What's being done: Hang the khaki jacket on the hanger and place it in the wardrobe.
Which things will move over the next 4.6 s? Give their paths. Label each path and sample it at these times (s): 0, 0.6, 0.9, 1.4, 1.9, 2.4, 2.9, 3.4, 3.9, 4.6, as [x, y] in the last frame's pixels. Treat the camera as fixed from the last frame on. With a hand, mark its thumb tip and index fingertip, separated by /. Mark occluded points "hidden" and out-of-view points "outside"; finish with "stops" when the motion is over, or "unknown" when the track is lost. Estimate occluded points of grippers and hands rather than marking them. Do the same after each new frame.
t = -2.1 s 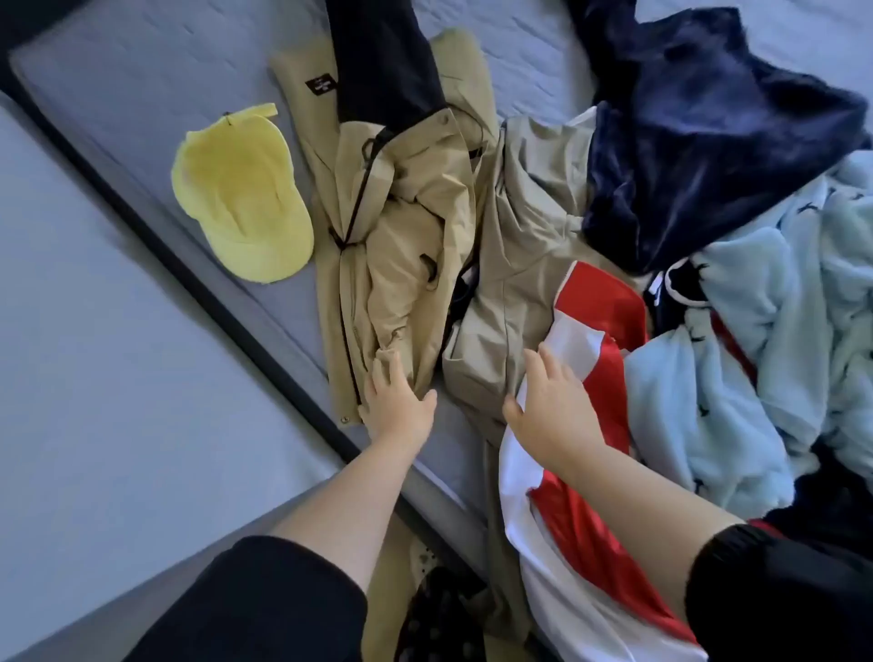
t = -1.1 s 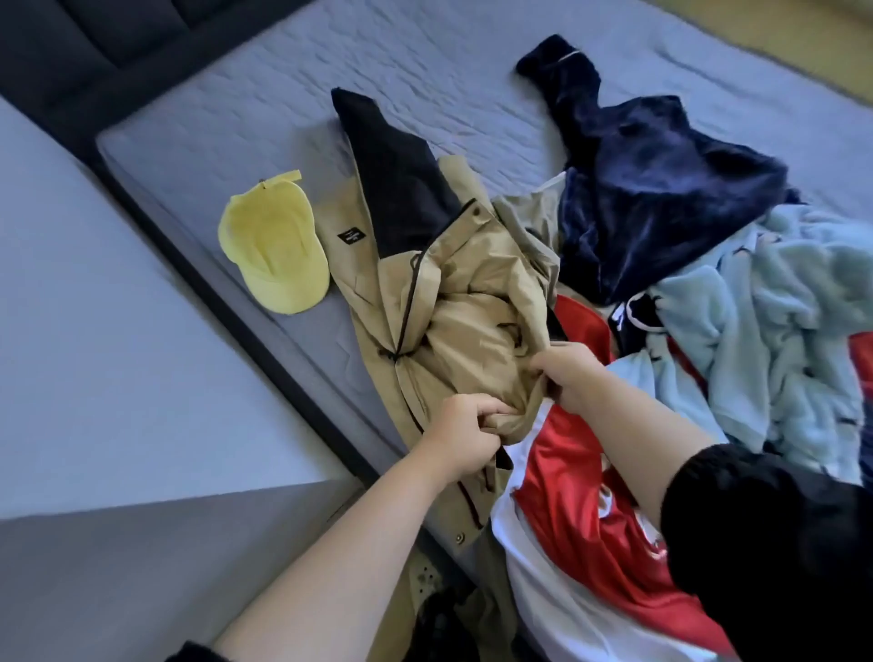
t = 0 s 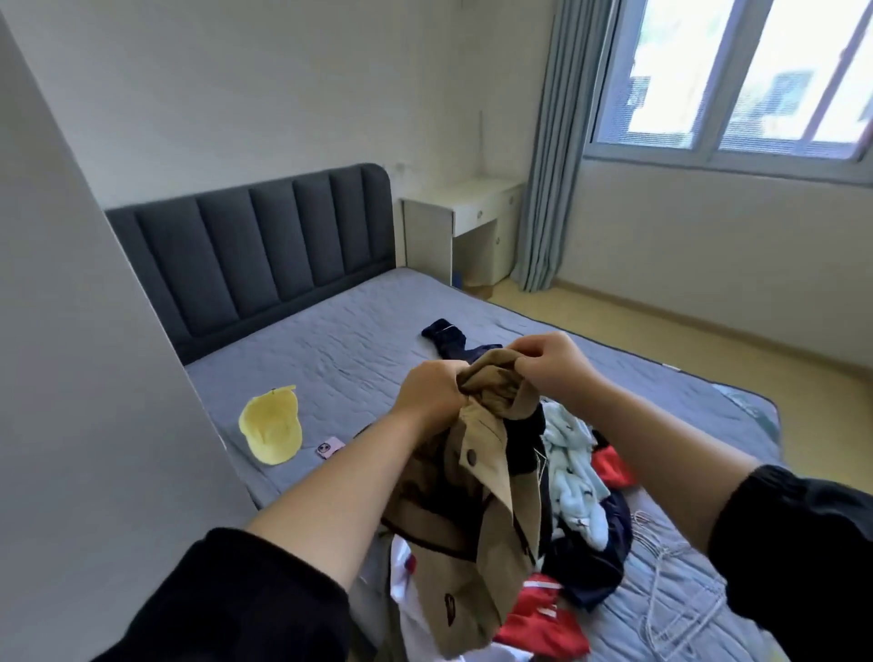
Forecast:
khaki and black jacket: [471, 491] [594, 627] [755, 634] outside outside outside outside [825, 317] [806, 302] [819, 304]
left hand: [471, 387]/[456, 396] [651, 461]/[654, 466] outside outside outside outside outside [862, 219]/[851, 229] [814, 216]/[818, 214] [851, 216]/[837, 202]
right hand: [521, 363]/[496, 369] [681, 537]/[687, 452] outside outside outside outside outside outside [842, 217]/[844, 217] [848, 215]/[848, 211]

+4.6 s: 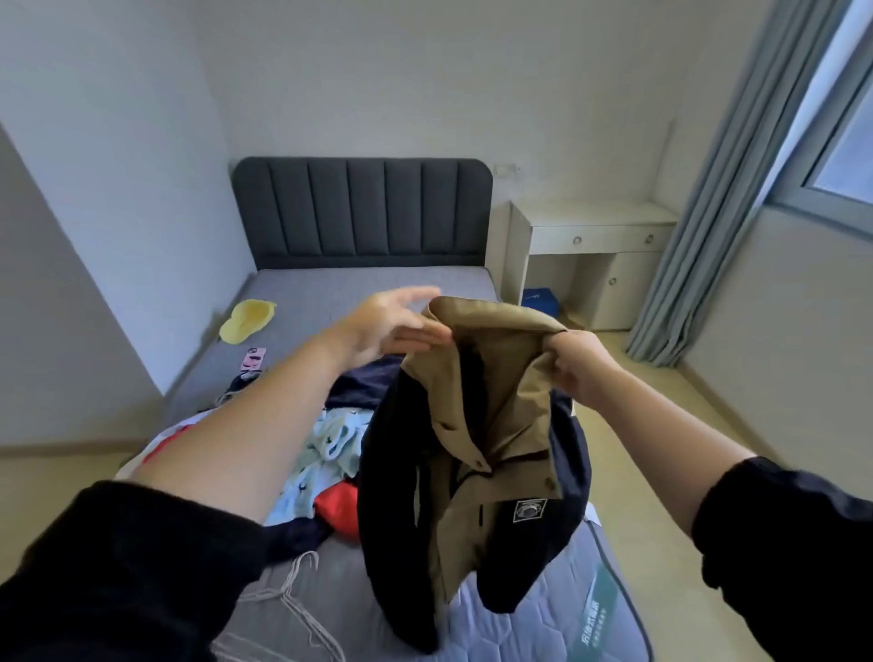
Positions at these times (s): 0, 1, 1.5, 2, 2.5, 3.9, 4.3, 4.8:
khaki and black jacket: [475, 464] [463, 448] [436, 506] [449, 517] [451, 527] [449, 531] [441, 530] [421, 515]
left hand: [414, 325]/[436, 301] [418, 328]/[402, 339] [395, 398]/[375, 410] [398, 407]/[396, 415] [439, 477]/[429, 470] [470, 549]/[457, 544] [367, 555]/[364, 518] [308, 548]/[309, 548]
right hand: [545, 351]/[535, 342] [551, 341]/[556, 351] [497, 373]/[511, 383] [484, 392]/[482, 398] [483, 471]/[498, 474] [506, 549]/[510, 537] [421, 533]/[429, 526] [352, 498]/[360, 512]

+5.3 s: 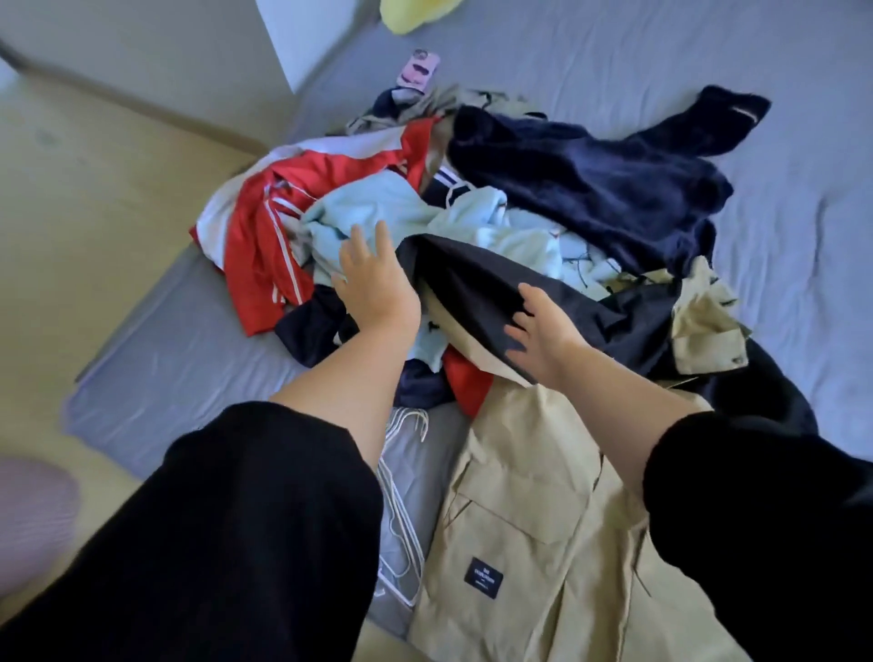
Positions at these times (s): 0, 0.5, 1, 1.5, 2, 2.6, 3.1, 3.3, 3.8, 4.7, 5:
khaki and black jacket: [573, 437] [601, 458] [593, 459] stops
pale pink wire hanger: hidden hidden hidden hidden [343, 484] [336, 469] [349, 468] [359, 467] [357, 464] [333, 458] [334, 455]
bunch of white wire hangers: [396, 512] [396, 512] [396, 512] [396, 512] [396, 512] [303, 550] [317, 578] [341, 588] [342, 556] [285, 536] [290, 538]
left hand: [384, 280]/[378, 219] [516, 469]/[537, 440] [553, 587]/[553, 528] [495, 569]/[505, 537] [352, 556]/[334, 536] [337, 533]/[346, 552] [352, 533]/[356, 543] [367, 534]/[379, 542] [364, 565]/[361, 561] [373, 542]/[372, 558] [368, 545]/[375, 554]
right hand: [513, 287]/[517, 299] [593, 462]/[599, 464] [631, 626]/[644, 582] [556, 584]/[556, 573] [419, 531]/[412, 524] [390, 518]/[388, 505] [426, 512]/[414, 513] [443, 517]/[435, 517] [459, 524]/[443, 517] [416, 521]/[412, 524] [425, 529]/[422, 539]

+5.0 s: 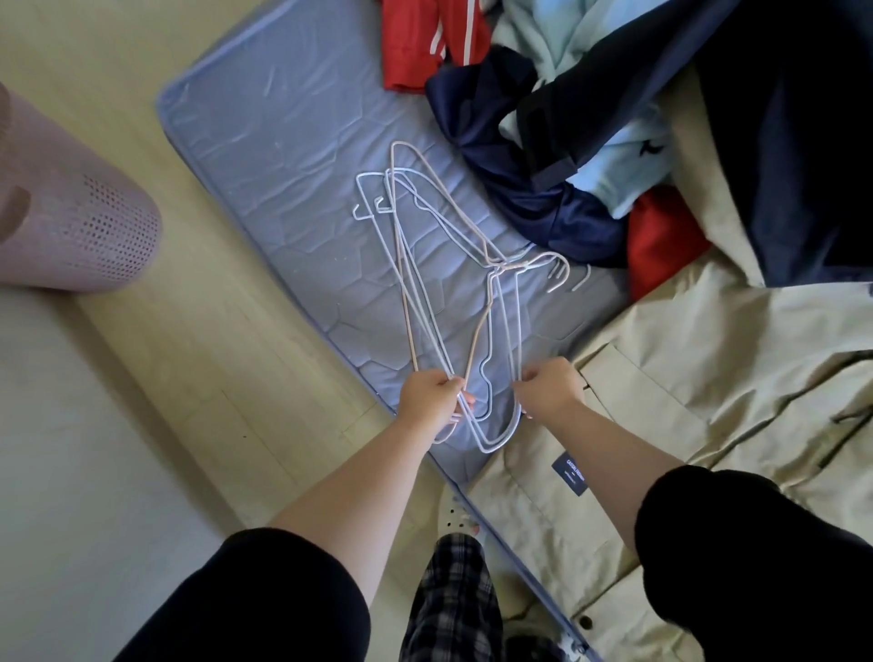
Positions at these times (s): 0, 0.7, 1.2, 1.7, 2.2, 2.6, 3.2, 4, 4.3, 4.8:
pale pink wire hanger: [447, 273] [451, 272] [453, 267] [451, 268] [454, 253] [453, 271] [456, 271] [469, 209] [550, 132] [590, 208]
bunch of white wire hangers: [450, 303] [462, 313] [466, 309] [474, 316] [492, 306] [483, 313] [468, 332] [464, 332] [460, 330] [484, 318]
left hand: [456, 382]/[464, 394] [423, 367]/[430, 356] [444, 354]/[455, 368] [418, 374]/[430, 388] [435, 375]/[435, 360] [469, 360]/[483, 343] [431, 376]/[454, 363] [432, 385]/[452, 380] [433, 378]/[404, 344] [592, 343]/[579, 363]
right hand: [529, 393]/[529, 401] [543, 372]/[538, 383] [546, 369]/[538, 390] [553, 377]/[538, 377] [587, 352]/[571, 361] [571, 349]/[559, 358] [550, 300]/[542, 315] [590, 245]/[568, 264] [649, 231]/[620, 242] [842, 255]/[823, 281]

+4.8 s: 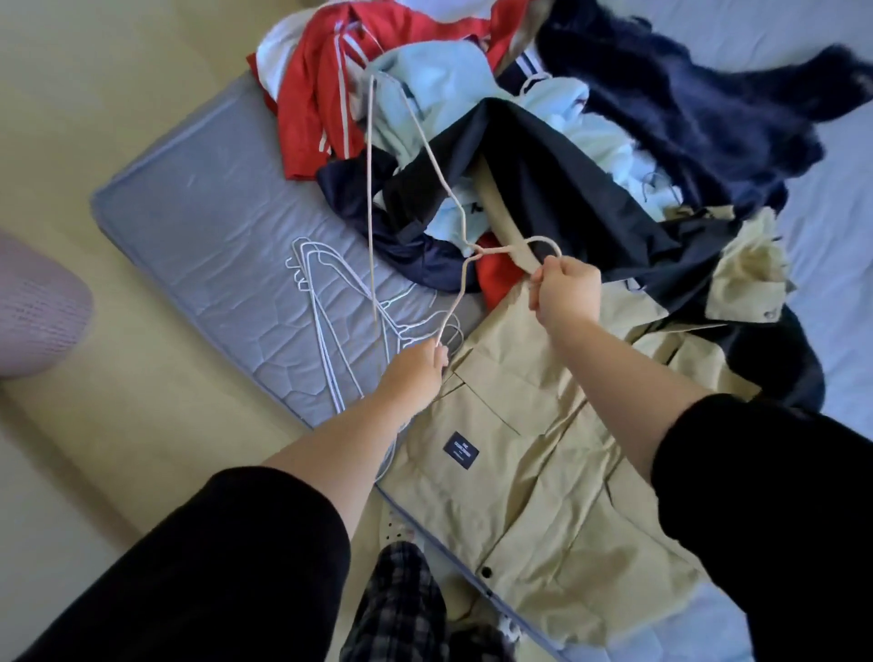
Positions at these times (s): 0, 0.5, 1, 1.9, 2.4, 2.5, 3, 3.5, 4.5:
khaki and black jacket: [587, 416] [587, 416] [587, 416] [591, 398] [571, 436] [555, 444] [562, 436] [598, 446] outside
pale pink wire hanger: [423, 252] [655, 346] [868, 460] [805, 449] [811, 446] [821, 448] [799, 453] outside hidden
left hand: [436, 342]/[435, 360] [644, 439]/[641, 468] [696, 388]/[701, 376] [681, 293]/[708, 256] [595, 366]/[595, 373] [573, 337]/[564, 335] [719, 420]/[679, 374] [755, 374]/[781, 387] unknown
right hand: [552, 266]/[537, 282] [715, 364]/[703, 370] outside [817, 412]/[802, 432] [824, 421]/[802, 434] [825, 427]/[801, 441] [815, 426]/[779, 434] outside unknown

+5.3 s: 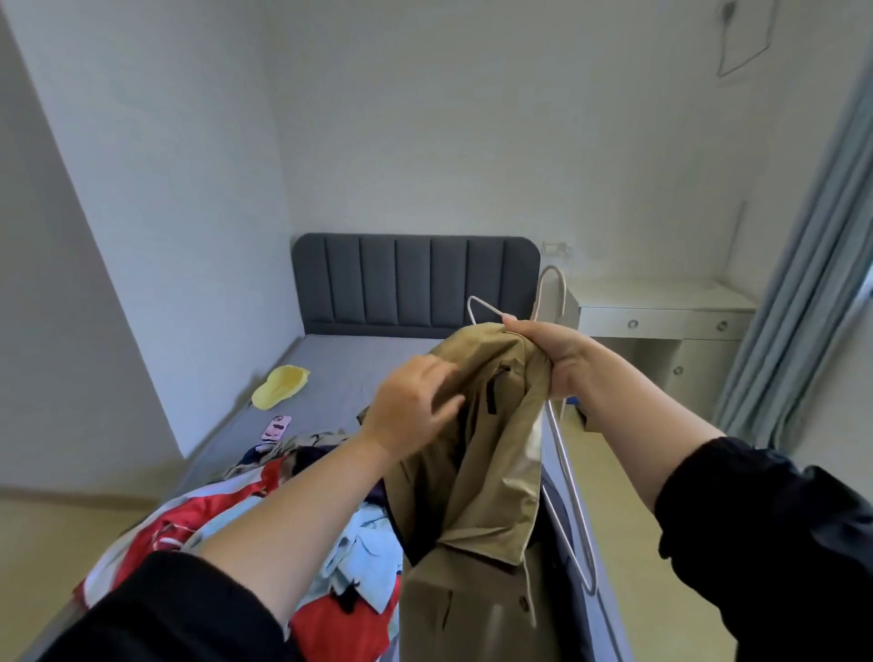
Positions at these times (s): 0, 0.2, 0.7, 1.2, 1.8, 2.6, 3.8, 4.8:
khaki and black jacket: [471, 505] [484, 513] [518, 537] [478, 503] [496, 497] [504, 516] [573, 568] [485, 528]
pale pink wire hanger: [539, 403] [533, 391] [600, 372] [578, 380] [606, 393] [622, 400] [677, 516] [524, 399]
left hand: [458, 392]/[453, 370] [480, 410]/[481, 408] [486, 367]/[475, 381] [476, 314]/[480, 336] [427, 297]/[439, 313] [449, 390]/[450, 394] [586, 408]/[591, 418] [493, 361]/[488, 374]
right hand: [493, 319]/[492, 345] [483, 316]/[493, 348] [573, 383]/[589, 400] [583, 369]/[571, 408] [587, 405]/[583, 402] [632, 340]/[624, 354] [687, 429]/[673, 458] [570, 467]/[631, 442]

